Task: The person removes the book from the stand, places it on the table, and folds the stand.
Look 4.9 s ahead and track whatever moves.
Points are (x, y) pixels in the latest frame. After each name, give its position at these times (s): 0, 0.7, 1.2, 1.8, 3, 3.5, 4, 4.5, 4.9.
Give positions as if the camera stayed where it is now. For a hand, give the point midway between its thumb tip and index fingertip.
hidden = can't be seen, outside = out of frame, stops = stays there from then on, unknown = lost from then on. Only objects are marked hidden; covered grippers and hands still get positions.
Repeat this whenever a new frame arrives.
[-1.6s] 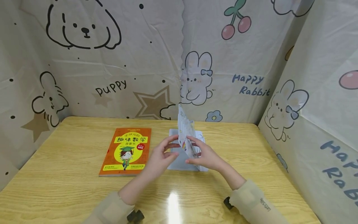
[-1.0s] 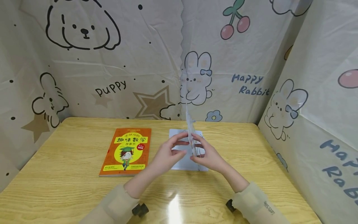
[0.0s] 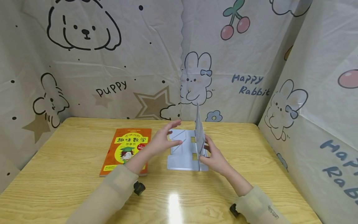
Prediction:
left hand: (181, 131) (179, 135) (179, 139) (180, 142) (183, 146) (181, 143) (181, 129) (187, 121) (185, 121)
right hand: (199, 144) (202, 143) (202, 143) (202, 143) (202, 143) (201, 144) (199, 144) (195, 144) (191, 145)

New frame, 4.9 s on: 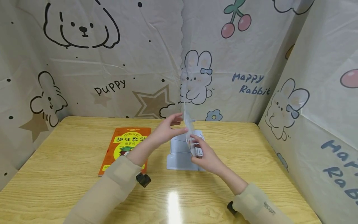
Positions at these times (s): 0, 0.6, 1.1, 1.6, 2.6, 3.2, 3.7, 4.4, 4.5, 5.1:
light blue folding book stand: (189, 141) (185, 139) (185, 141) (183, 143) (181, 147) stops
left hand: (185, 121) (176, 125) (171, 128) (164, 133) (158, 144) (157, 149) stops
right hand: (191, 145) (186, 148) (198, 141) (201, 141) (202, 144) (201, 143) (199, 144) (194, 145) (190, 145) (185, 150)

